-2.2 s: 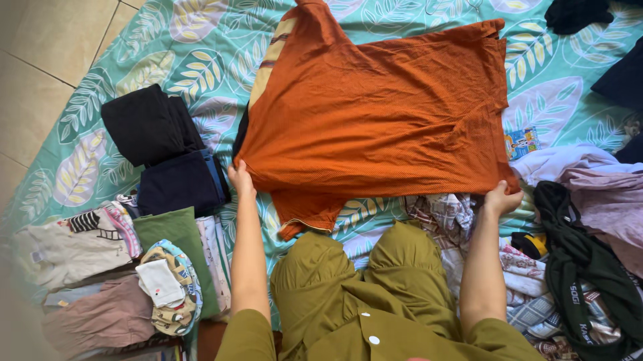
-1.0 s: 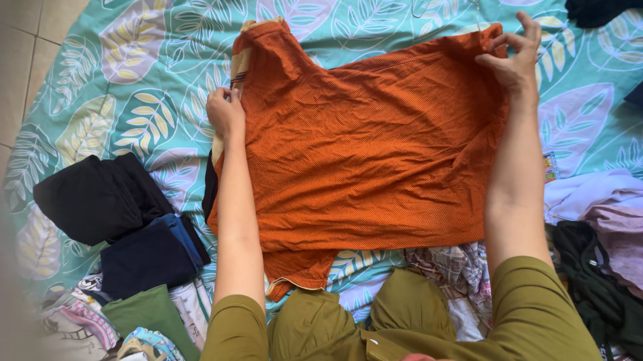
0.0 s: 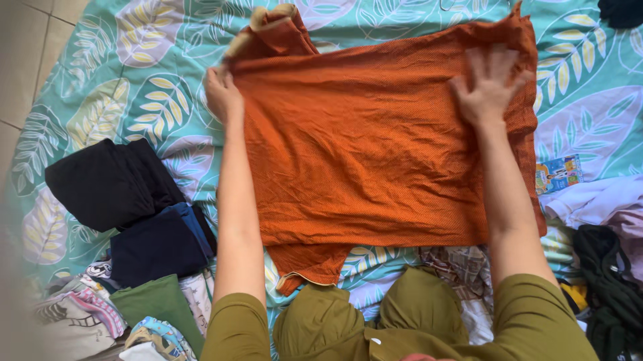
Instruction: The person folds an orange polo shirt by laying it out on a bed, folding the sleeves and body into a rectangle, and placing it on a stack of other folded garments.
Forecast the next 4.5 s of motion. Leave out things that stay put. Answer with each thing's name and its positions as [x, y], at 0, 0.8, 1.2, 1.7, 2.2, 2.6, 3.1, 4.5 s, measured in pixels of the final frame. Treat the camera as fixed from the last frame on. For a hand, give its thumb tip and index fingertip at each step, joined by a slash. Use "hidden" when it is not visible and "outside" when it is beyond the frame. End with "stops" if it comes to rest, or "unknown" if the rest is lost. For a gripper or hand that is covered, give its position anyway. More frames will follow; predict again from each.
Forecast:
orange polo shirt: [377, 150] [386, 161] [390, 147] [396, 179] [393, 189] [410, 208] [413, 195] [414, 178]
left hand: [228, 72]/[218, 69] [320, 237]/[302, 217] [298, 260]/[270, 258] [271, 293]/[255, 279] [274, 326]/[278, 299] [262, 348]/[270, 336] [261, 230]/[263, 228] [255, 246]/[254, 247]
right hand: [454, 81]/[473, 52] [514, 207]/[551, 196] [552, 205]/[552, 197] [592, 216]/[613, 205] [573, 233]/[567, 214] [623, 246]/[618, 229] [612, 200]/[607, 195] [582, 216]/[600, 212]

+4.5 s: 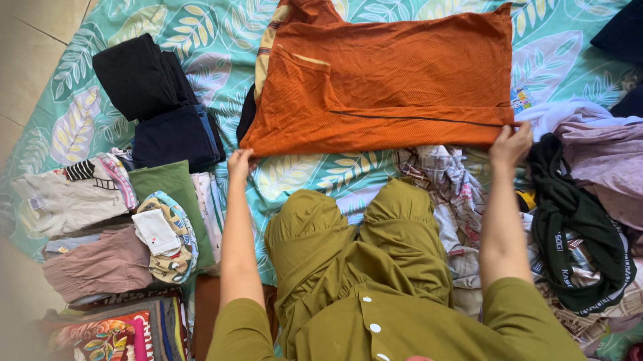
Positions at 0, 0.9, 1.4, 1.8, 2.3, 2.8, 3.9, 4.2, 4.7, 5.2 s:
orange polo shirt: [387, 85] [379, 85] [381, 84] [379, 82] [378, 106] [377, 105] [379, 109] [382, 108] [380, 100] [381, 100]
white and maroon plaid garment: [439, 170] [454, 211] [441, 197] stops
left hand: [251, 147]/[250, 149] [250, 142]/[245, 147] [246, 137]/[249, 142] [238, 137]/[239, 140] [235, 164]/[233, 169] [293, 134]/[290, 129] [266, 135]/[269, 134] [272, 140]/[272, 130] [244, 165]/[237, 170] [235, 164]/[227, 165]
right hand: [508, 123]/[519, 119] [476, 245]/[475, 240] [487, 119]/[472, 134] [493, 113]/[485, 121] [503, 147]/[533, 149] [369, 128]/[370, 125] [329, 143]/[323, 140] [326, 151]/[321, 146] [426, 137]/[456, 113] [469, 130]/[497, 118]

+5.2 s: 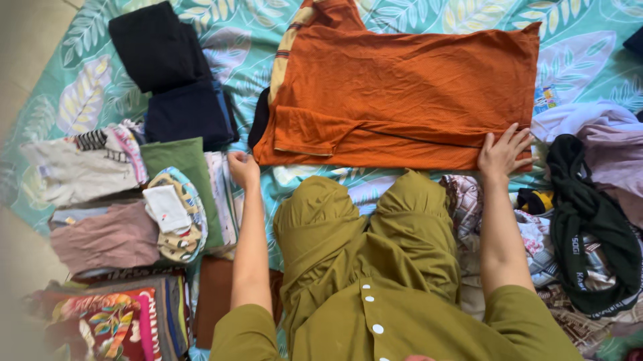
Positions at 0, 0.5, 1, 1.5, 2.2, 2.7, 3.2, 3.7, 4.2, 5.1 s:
orange polo shirt: [402, 98] [399, 109] [399, 104] [395, 112] [402, 135] [397, 136] [400, 137] [404, 137] [402, 134] [400, 140]
left hand: [251, 153]/[243, 153] [322, 91]/[300, 68] [289, 28]/[273, 35] [287, 22]/[289, 28] [296, 124]/[287, 121] [286, 111]/[287, 115] [307, 111]/[306, 92] [298, 92]/[293, 90] [280, 118]/[274, 106] [261, 82]/[261, 87]
right hand: [489, 134]/[517, 124] [434, 102]/[447, 79] [507, 67]/[507, 40] [519, 76]/[514, 71] [424, 135]/[428, 124] [334, 115]/[332, 100] [339, 114]/[335, 102] [342, 120]/[347, 118] [337, 125]/[352, 97] [465, 144]/[491, 134]

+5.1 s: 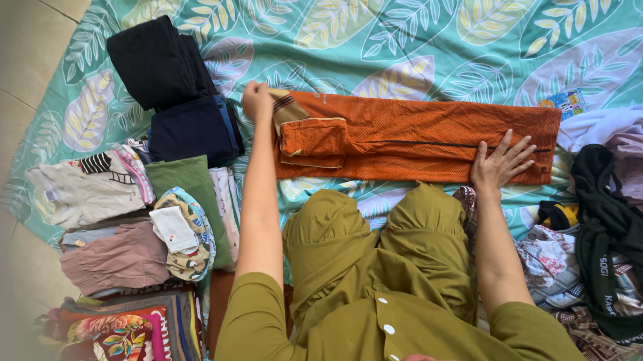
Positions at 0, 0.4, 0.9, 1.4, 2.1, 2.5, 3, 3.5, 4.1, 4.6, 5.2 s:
orange polo shirt: [412, 139] [411, 138] [413, 133] [413, 128] [395, 137] [395, 138] [397, 137] [395, 136] [395, 131] [396, 138] [385, 135]
left hand: [263, 85]/[263, 90] [261, 82]/[260, 89] [257, 111]/[257, 106] [269, 153]/[254, 149] [409, 151]/[421, 128] [411, 145]/[430, 124] [415, 133]/[421, 120] [418, 133]/[428, 118] [414, 137]/[429, 113] [440, 171]/[453, 135] [451, 173]/[470, 131]
right hand: [482, 142]/[511, 130] [488, 143]/[521, 133] [499, 148]/[545, 141] [499, 152]/[536, 149] [426, 176]/[426, 163] [422, 172]/[425, 152] [418, 170]/[417, 153] [452, 129]/[453, 120] [562, 121]/[558, 117] [515, 130]/[541, 113] [509, 140]/[526, 143]

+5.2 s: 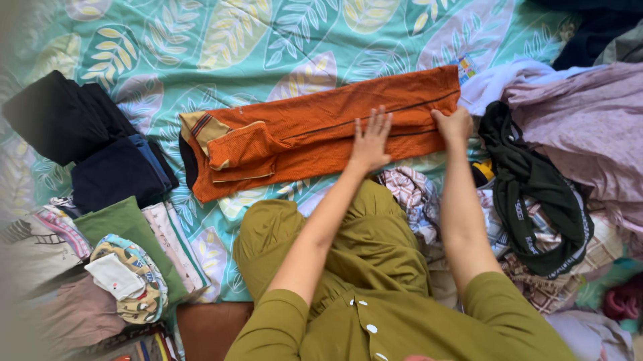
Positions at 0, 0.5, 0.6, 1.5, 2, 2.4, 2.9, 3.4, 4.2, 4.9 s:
orange polo shirt: [323, 133] [307, 135] [301, 137] [300, 140] [298, 141] [297, 145] [299, 144] [266, 150] [253, 151] [254, 142]
left hand: [387, 155]/[389, 112] [350, 105]/[372, 101] [338, 111]/[353, 107] [366, 127]/[363, 105] [349, 164]/[324, 125] [301, 113]/[295, 102] [304, 153]/[304, 136] [342, 165]/[314, 138] [241, 188]/[235, 188] [258, 133]/[227, 116]
right hand: [433, 111]/[451, 110] [386, 120]/[390, 96] [354, 137]/[359, 104] [363, 114]/[365, 91] [353, 139]/[371, 107] [380, 141]/[404, 123] [383, 144]/[398, 119] [310, 139]/[321, 88] [290, 149]/[292, 132] [269, 111]/[282, 86]

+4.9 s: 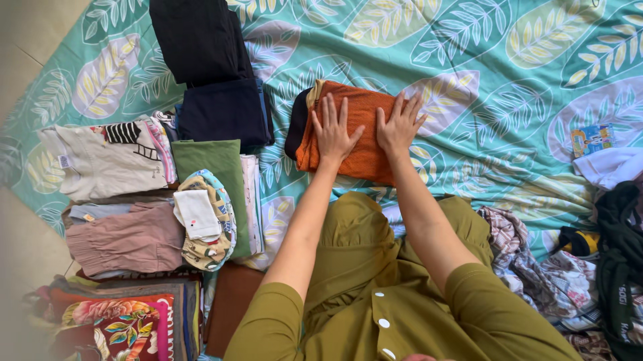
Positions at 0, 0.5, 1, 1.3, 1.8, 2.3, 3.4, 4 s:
orange polo shirt: [352, 132] [359, 135] [334, 149] [348, 174] [362, 199] [343, 258] outside outside
left hand: [363, 126]/[343, 97] [346, 168]/[335, 141] [317, 143]/[335, 130] [315, 175]/[340, 157] [294, 187]/[329, 162] [259, 278]/[294, 249] outside outside
right hand: [379, 109]/[404, 91] [390, 153]/[422, 143] [344, 202]/[326, 173] [348, 263]/[335, 235] [401, 238]/[401, 200] [390, 234]/[382, 228] outside outside

